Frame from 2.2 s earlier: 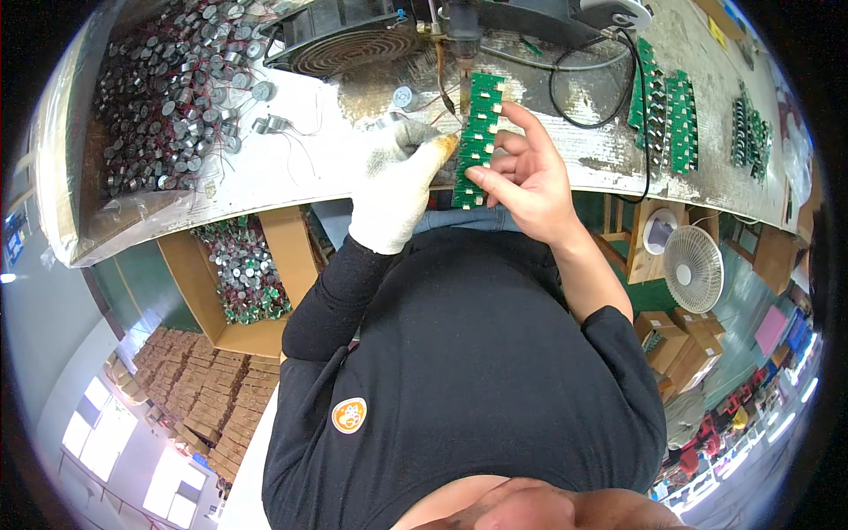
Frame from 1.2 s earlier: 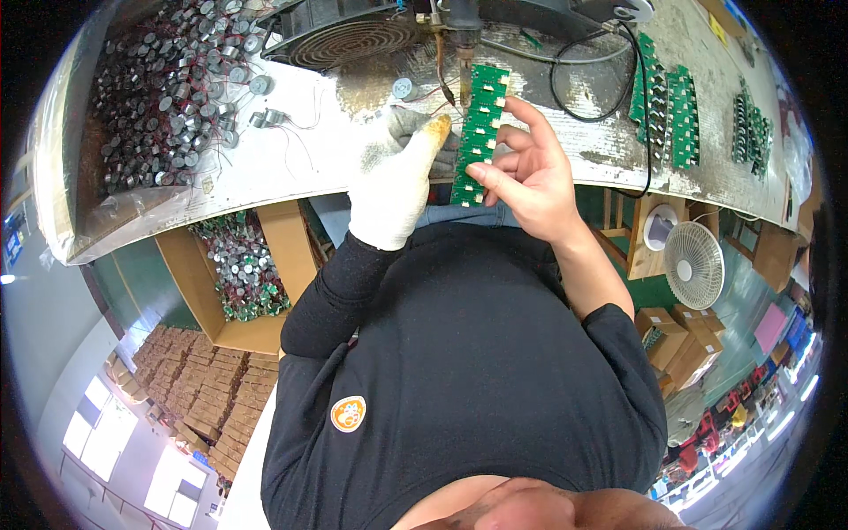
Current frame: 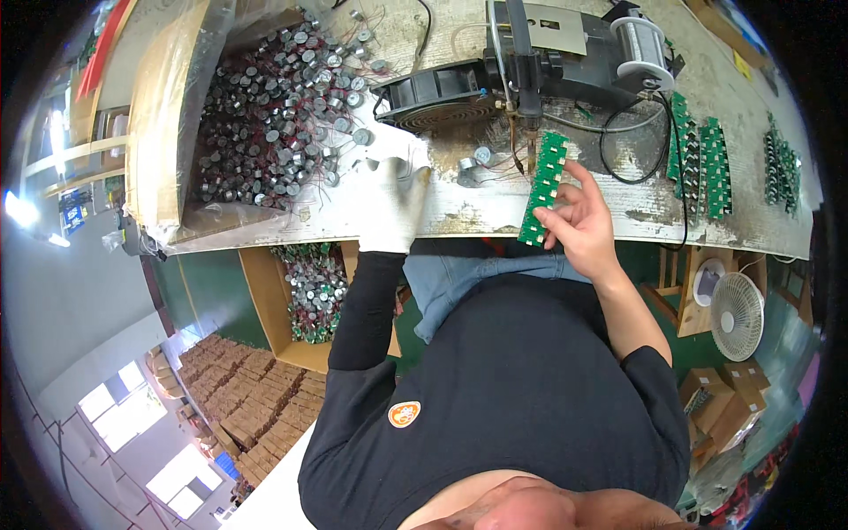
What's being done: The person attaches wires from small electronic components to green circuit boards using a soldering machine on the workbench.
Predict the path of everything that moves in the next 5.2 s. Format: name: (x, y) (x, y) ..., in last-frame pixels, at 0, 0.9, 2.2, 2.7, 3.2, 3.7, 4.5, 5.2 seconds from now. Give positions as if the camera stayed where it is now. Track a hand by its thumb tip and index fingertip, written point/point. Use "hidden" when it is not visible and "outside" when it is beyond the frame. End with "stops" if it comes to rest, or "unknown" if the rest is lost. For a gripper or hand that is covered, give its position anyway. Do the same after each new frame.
small round wired component: (482, 155) (482, 155) (470, 143) stops
small round wired component: hidden (470, 177) hidden hidden hidden hidden hidden (488, 189)
left hand: (422, 174)/(402, 166) (488, 198)/(484, 198) (512, 196)/(507, 190) (514, 193)/(509, 186) (513, 196)/(508, 189) (514, 197)/(512, 191) (516, 198)/(512, 195) (365, 200)/(363, 180)
right hand: (542, 212)/(559, 163) (534, 231)/(556, 160) (541, 225)/(563, 156) (540, 224)/(563, 154) (540, 225)/(564, 156) (540, 228)/(563, 158) (541, 232)/(563, 161) (544, 222)/(565, 157)

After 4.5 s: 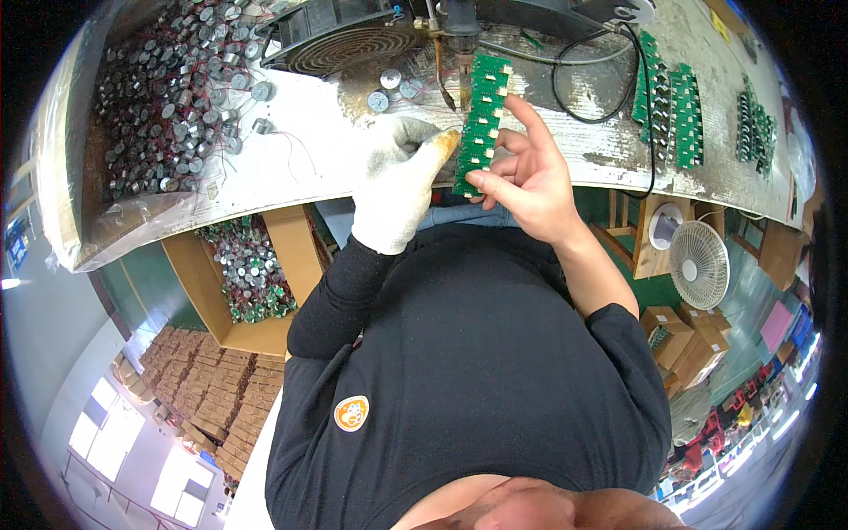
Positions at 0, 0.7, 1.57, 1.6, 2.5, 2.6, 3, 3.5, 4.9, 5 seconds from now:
green circuit board strip: (482, 125) (485, 117) (481, 115) (481, 115) (480, 106) (482, 106) (482, 101) (485, 97) (480, 107) (479, 108)
small round wired component: (262, 126) (262, 126) (277, 135) (278, 134) hidden hidden hidden hidden hidden hidden
left hand: (445, 140)/(441, 136) (267, 163)/(262, 141) (247, 144)/(260, 136) (249, 142)/(262, 133) (430, 149)/(428, 144) (438, 148)/(435, 145) (436, 144)/(443, 144) (436, 138)/(443, 137) stops
right hand: (478, 179)/(504, 95) (482, 167)/(506, 91) (477, 164)/(500, 89) (478, 164)/(501, 89) (475, 160)/(502, 81) (477, 159)/(503, 80) (479, 157)/(503, 77) (480, 155)/(506, 73) (477, 164)/(500, 81) (477, 165)/(500, 83)

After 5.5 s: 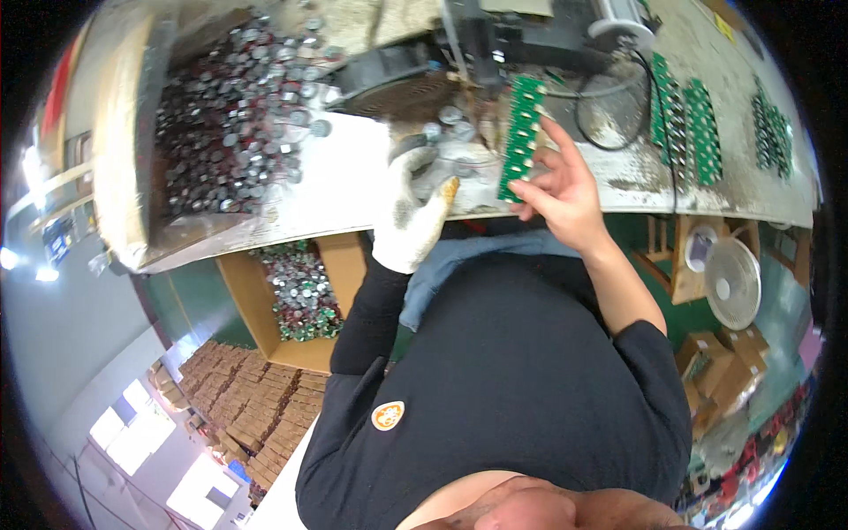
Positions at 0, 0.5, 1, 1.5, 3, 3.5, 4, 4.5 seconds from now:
left hand: (451, 181)/(428, 154) (335, 122)/(318, 121) (349, 152)/(342, 142) (452, 181)/(446, 166) (480, 164)/(487, 168) (481, 170)/(483, 172) (483, 172)/(484, 174) (425, 181)/(400, 157)

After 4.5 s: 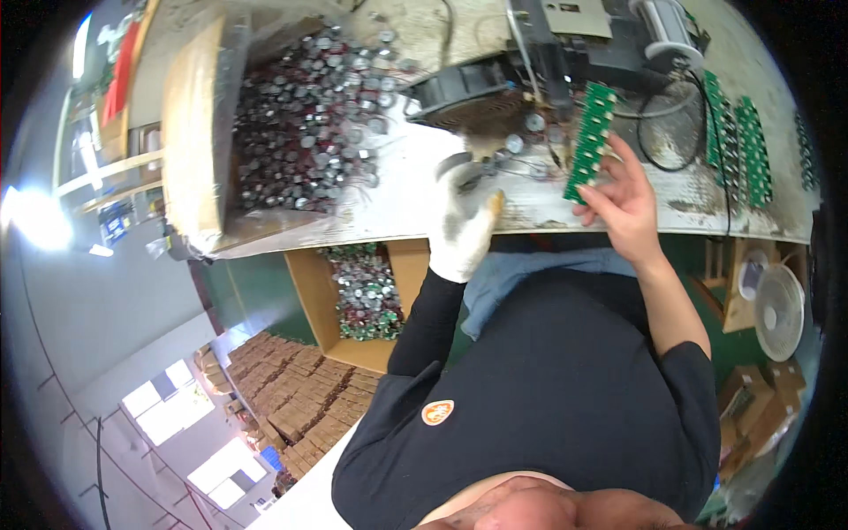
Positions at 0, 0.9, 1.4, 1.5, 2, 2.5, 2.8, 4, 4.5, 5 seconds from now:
green circuit board strip: (590, 142) (582, 142) (585, 138) (586, 136) (588, 130) (589, 131) (589, 131) (583, 132) (619, 207) (654, 256)
left hand: (491, 194)/(468, 170) (424, 173)/(423, 161) (538, 196)/(536, 196) (544, 189)/(546, 192) (538, 179)/(544, 179) (536, 177)/(540, 174) (540, 181)/(547, 179) (537, 184)/(542, 182) (572, 256)/(566, 228) (671, 288)/(669, 272)
right hand: (585, 190)/(600, 134) (580, 192)/(593, 134) (584, 189)/(596, 129) (584, 187)/(596, 126) (588, 175)/(602, 115) unknown

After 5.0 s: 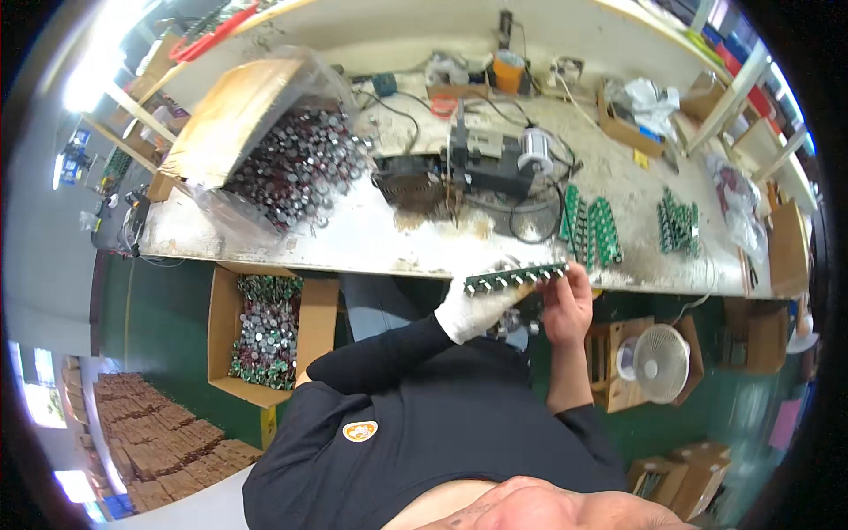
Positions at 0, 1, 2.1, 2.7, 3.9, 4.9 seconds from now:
green circuit board strip: (517, 277) (514, 212) (543, 210) (549, 211) (549, 215) (527, 231)
left hand: (530, 290)/(527, 278) (542, 216)/(541, 218) (555, 216)/(552, 210) (555, 215)/(554, 207) (544, 220)/(542, 212) (539, 245)/(535, 237)
right hand: (563, 278)/(565, 263) (557, 212)/(549, 213) (569, 210)/(556, 205) (565, 212)/(560, 200) (562, 212)/(553, 200) (579, 236)/(587, 225)

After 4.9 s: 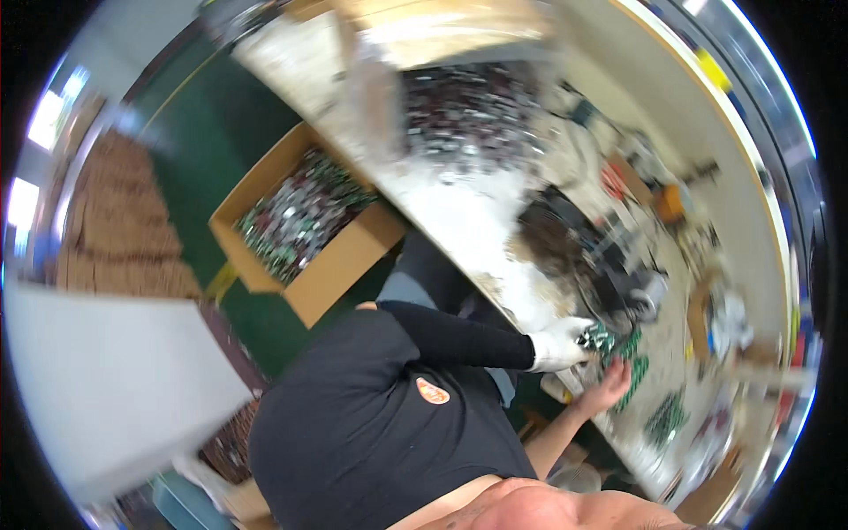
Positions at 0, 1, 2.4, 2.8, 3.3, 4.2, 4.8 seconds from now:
left hand: (596, 356)/(599, 348) (340, 242)/(340, 238) (448, 175)/(446, 164) (448, 173)/(448, 160) (449, 163)/(455, 155) (455, 156)/(460, 148) (454, 156)/(459, 149)
right hand: (617, 367)/(627, 362) (587, 329)/(594, 329) (631, 397)/(634, 398) (631, 388)/(631, 389) (508, 371)/(517, 358) (411, 366)/(404, 347) (410, 392)/(402, 372)

